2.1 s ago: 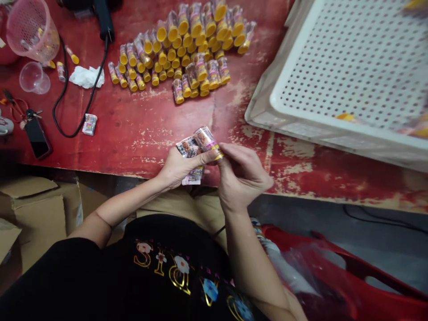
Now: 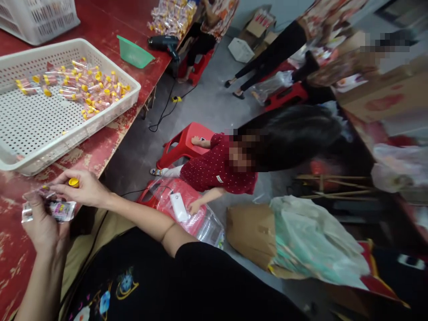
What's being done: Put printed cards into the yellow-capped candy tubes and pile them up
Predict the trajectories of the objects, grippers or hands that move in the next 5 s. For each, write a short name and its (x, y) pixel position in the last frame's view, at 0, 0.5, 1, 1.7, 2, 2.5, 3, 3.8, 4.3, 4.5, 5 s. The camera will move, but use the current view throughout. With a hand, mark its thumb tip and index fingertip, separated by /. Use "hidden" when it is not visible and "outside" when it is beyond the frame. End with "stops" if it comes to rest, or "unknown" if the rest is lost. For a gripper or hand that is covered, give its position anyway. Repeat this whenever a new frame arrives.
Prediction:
stack of printed cards: (49, 207) (41, 240) (37, 247) (7, 272) (7, 270) (15, 254) (19, 246) (28, 251) (35, 255) (43, 249) (42, 248)
yellow-capped candy tube: (69, 188) (70, 201) (50, 221) (5, 249) (3, 250) outside hidden hidden hidden hidden hidden
yellow-capped candy tube: hidden hidden hidden hidden hidden hidden hidden (25, 229) (27, 228) (40, 226) (42, 227)
left hand: (31, 187)/(40, 196) (14, 214)/(37, 224) (11, 227)/(38, 227) outside outside outside outside/(8, 234) outside/(8, 239) outside/(17, 241) outside/(20, 239) (12, 225)/(30, 233)

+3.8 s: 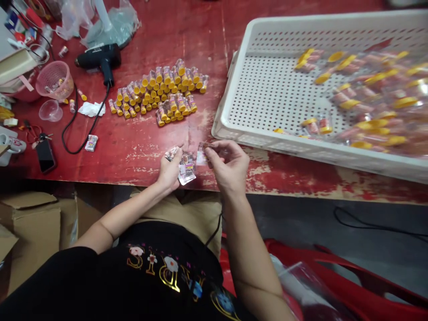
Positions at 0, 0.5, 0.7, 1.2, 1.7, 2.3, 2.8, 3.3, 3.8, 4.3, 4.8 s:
stack of printed cards: (184, 167) (189, 176) (191, 177) (193, 177) (203, 171) (201, 174) (199, 181) (196, 183) (195, 183) (196, 184) (196, 188)
yellow-capped candy tube: (203, 155) (202, 155) (201, 161) (217, 171) (230, 169) (242, 181) (233, 177) (224, 180) (225, 176) (222, 178) (219, 176)
left hand: (187, 143)/(186, 147) (200, 145)/(190, 155) (196, 141)/(188, 154) (204, 145)/(201, 161) (224, 152)/(211, 154) (215, 144)/(208, 160) (217, 153)/(209, 163) (217, 156)/(207, 163) (216, 155)/(208, 164) (216, 156)/(208, 168) (221, 165)/(215, 174)
right hand: (204, 148)/(209, 147) (194, 152)/(200, 147) (199, 151)/(202, 145) (209, 173)/(227, 152) (224, 170)/(234, 156) (239, 181)/(249, 167) (235, 187)/(247, 175) (238, 196)/(239, 184) (236, 195)/(242, 185) (232, 201)/(237, 192) (219, 198)/(234, 180)

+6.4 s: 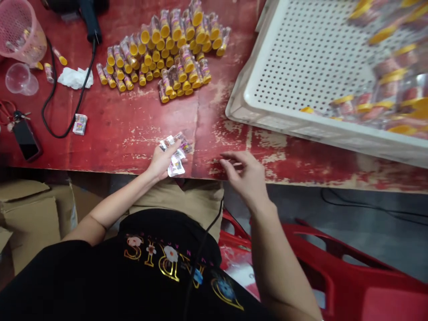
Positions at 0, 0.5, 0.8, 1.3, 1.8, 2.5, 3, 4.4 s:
stack of printed cards: (175, 155) (175, 157) (188, 158) (210, 163) (214, 174) (201, 172) (196, 175) (176, 144)
yellow-capped candy tube: hidden hidden hidden (260, 157) (278, 180) (236, 178) (222, 163) hidden
left hand: (182, 140)/(184, 140) (195, 140)/(186, 142) (219, 144)/(202, 139) (246, 139)/(225, 140) (228, 144)/(223, 154) (228, 150)/(215, 152) (229, 165)/(215, 147) (186, 118)/(182, 123)
right hand: (223, 161)/(221, 157) (350, 117)/(344, 117) unknown

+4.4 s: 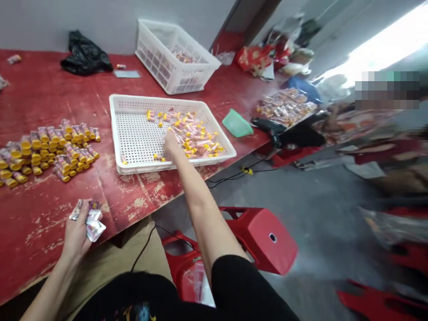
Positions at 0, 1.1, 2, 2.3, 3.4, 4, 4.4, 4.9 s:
stack of printed cards: (90, 221) (125, 228) (113, 237) (99, 226) (104, 223) (111, 240) (109, 242) (102, 231)
yellow-capped candy tube: hidden (159, 211) (128, 221) (110, 208) hidden hidden hidden hidden
yellow-capped candy tube: hidden hidden hidden hidden (127, 203) (145, 227) (123, 226) (109, 213)
left hand: (89, 198)/(90, 201) (124, 206)/(122, 210) (129, 221)/(123, 204) (106, 208)/(106, 196) (107, 203)/(107, 204) (107, 213)/(110, 221) (117, 221)/(117, 213) (110, 213)/(107, 202)

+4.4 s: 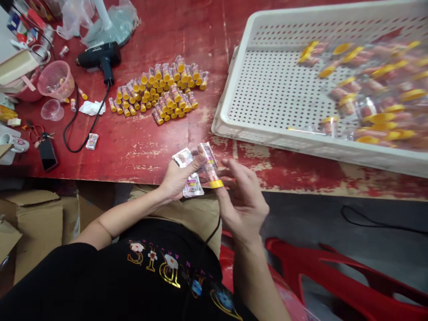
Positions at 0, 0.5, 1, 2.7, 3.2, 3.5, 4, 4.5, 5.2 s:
stack of printed cards: (189, 174) (182, 163) (162, 138) (179, 149) (182, 164) (181, 163) (190, 170) (183, 165) (165, 149)
yellow-capped candy tube: (211, 166) (197, 150) (172, 94) hidden hidden hidden hidden hidden hidden
yellow-capped candy tube: hidden hidden hidden (308, 94) (254, 139) (226, 162) (231, 165) (204, 157) (174, 125)
left hand: (210, 155)/(203, 154) (202, 147)/(194, 141) (156, 118)/(160, 117) (188, 127)/(183, 136) (195, 141)/(189, 147) (194, 137)/(182, 151) (203, 144)/(196, 153) (207, 149)/(201, 144) (171, 124)/(174, 128)
right hand: (217, 186)/(225, 165) (204, 161)/(206, 154) (171, 102)/(170, 102) (264, 106)/(247, 116) (201, 146)/(201, 159) (231, 155)/(232, 140) (234, 170)/(252, 158) (211, 172)/(214, 155) (185, 124)/(185, 120)

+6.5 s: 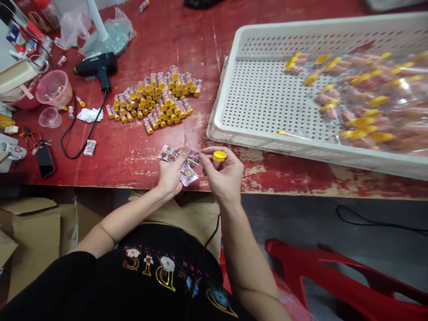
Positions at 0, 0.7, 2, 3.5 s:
stack of printed cards: (183, 166) (186, 171) (183, 170) (174, 163)
yellow-capped candy tube: (219, 159) (232, 168) (202, 158) hidden
left hand: (194, 143)/(184, 150) (199, 144)/(190, 157) (207, 161)/(193, 139) (182, 142)/(179, 147)
right hand: (198, 154)/(204, 152) (237, 171)/(254, 160) (209, 169)/(210, 162) (314, 73)/(318, 73)

